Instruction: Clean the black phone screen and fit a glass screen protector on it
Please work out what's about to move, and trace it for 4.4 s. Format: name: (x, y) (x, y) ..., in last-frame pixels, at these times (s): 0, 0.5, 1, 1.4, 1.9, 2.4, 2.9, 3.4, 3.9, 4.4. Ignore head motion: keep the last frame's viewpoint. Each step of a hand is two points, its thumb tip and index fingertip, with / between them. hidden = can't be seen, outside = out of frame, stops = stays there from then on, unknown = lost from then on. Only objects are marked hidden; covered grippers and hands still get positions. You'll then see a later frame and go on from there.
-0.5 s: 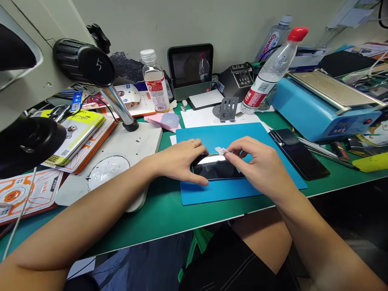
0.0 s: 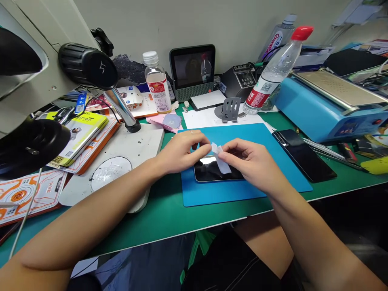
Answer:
white cleaning wipe: (221, 159) (219, 160) (196, 173) (198, 164) (198, 175) (211, 171) (225, 169) (219, 166) (221, 169) (220, 171)
left hand: (211, 147)/(207, 154) (214, 147)/(208, 153) (202, 138)/(200, 144) (200, 143)/(202, 148) (197, 149)/(202, 153) (200, 151)/(207, 150) (199, 150)/(205, 152) (201, 156)/(209, 156) (200, 158)/(208, 158) (202, 162)/(209, 161)
right hand: (214, 152)/(218, 156) (214, 153)/(214, 148) (201, 181)/(196, 177) (194, 187)/(196, 165) (192, 198)/(197, 170) (191, 212)/(205, 169) (207, 198)/(219, 168) (207, 194)/(219, 165) (205, 195)/(216, 165) (203, 199)/(215, 166)

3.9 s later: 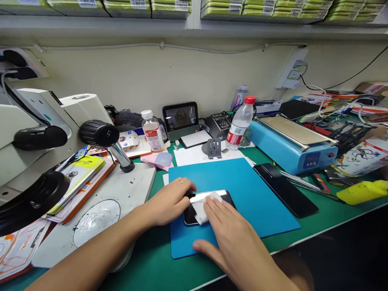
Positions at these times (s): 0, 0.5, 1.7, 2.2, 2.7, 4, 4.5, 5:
white cleaning wipe: (205, 207) (204, 210) (203, 206) (200, 206) (205, 216) (207, 206) stops
left hand: (185, 197)/(193, 196) (187, 201)/(195, 198) (187, 198)/(194, 198) (186, 198)/(194, 197) (185, 198)/(194, 196) (193, 203)/(194, 201) outside outside
right hand: (191, 240)/(201, 202) (189, 245)/(200, 204) (190, 236)/(199, 206) (187, 241)/(199, 205) (190, 248)/(199, 205) outside/(245, 247) unknown

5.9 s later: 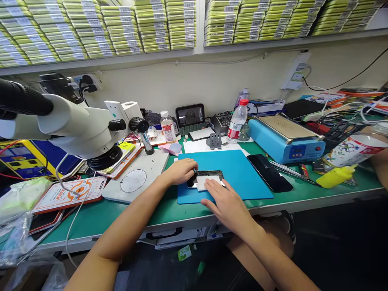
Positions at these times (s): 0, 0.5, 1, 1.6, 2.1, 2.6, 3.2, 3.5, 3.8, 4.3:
white cleaning wipe: (209, 183) (211, 179) (217, 180) (218, 180) (216, 177) (215, 176) (213, 176) stops
left hand: (197, 175)/(198, 168) (196, 176)/(197, 169) (199, 191)/(202, 172) (198, 189)/(201, 173) (200, 190)/(200, 174) (201, 190)/(200, 176) stops
right hand: (197, 199)/(198, 183) (198, 194)/(204, 179) (215, 197)/(214, 185) (217, 196)/(214, 184) (218, 190)/(215, 183) (217, 188)/(214, 179) (215, 180)/(213, 180) (216, 179)/(214, 180) (216, 182)/(212, 181) (214, 181)/(210, 176)

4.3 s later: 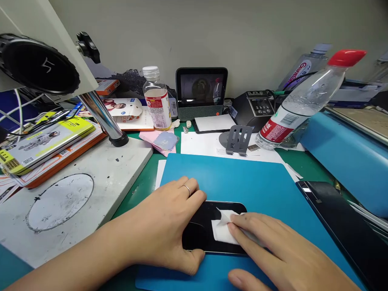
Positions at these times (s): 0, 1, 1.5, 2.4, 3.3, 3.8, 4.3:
white cleaning wipe: (227, 227) (217, 218) (205, 212) (185, 202) (178, 237) (192, 207) (195, 214)
left hand: (198, 248)/(197, 217) (198, 244)/(195, 217) (193, 251)/(199, 215) (162, 184)/(159, 193) (163, 184)/(161, 191) (164, 184)/(163, 188) (159, 180)/(159, 183)
right hand: (233, 259)/(222, 226) (223, 249)/(218, 219) unknown

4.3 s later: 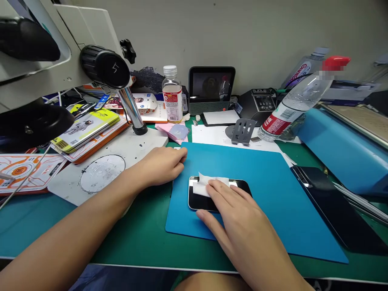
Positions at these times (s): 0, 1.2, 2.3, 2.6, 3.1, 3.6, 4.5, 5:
white cleaning wipe: (210, 185) (221, 198) (235, 208) (232, 205) (235, 208) (228, 200) (234, 210) (231, 210)
left hand: (178, 162)/(178, 165) (199, 166)/(189, 172) (202, 173)/(194, 178) (204, 176)/(196, 180) (197, 167)/(191, 171) (200, 171)/(193, 176) (202, 172)/(194, 177) (202, 173)/(194, 177)
right hand: (202, 206)/(204, 186) (216, 227)/(215, 196) (239, 228)/(230, 208) (238, 221)/(229, 204) (236, 228)/(228, 207) (225, 224)/(225, 200) (228, 232)/(228, 204) (224, 234)/(226, 204)

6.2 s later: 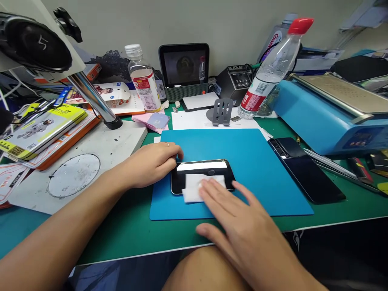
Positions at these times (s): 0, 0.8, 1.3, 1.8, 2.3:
white cleaning wipe: (202, 188) (193, 163) (187, 184) (219, 173) (188, 170)
left hand: (174, 158)/(180, 162) (165, 151)/(175, 154) (176, 156)/(178, 161) (192, 190)/(182, 167) (181, 202)/(177, 167)
right hand: (201, 220)/(197, 189) (176, 205)/(189, 164) (176, 235)/(184, 184) (217, 210)/(216, 173) (175, 226)/(184, 171)

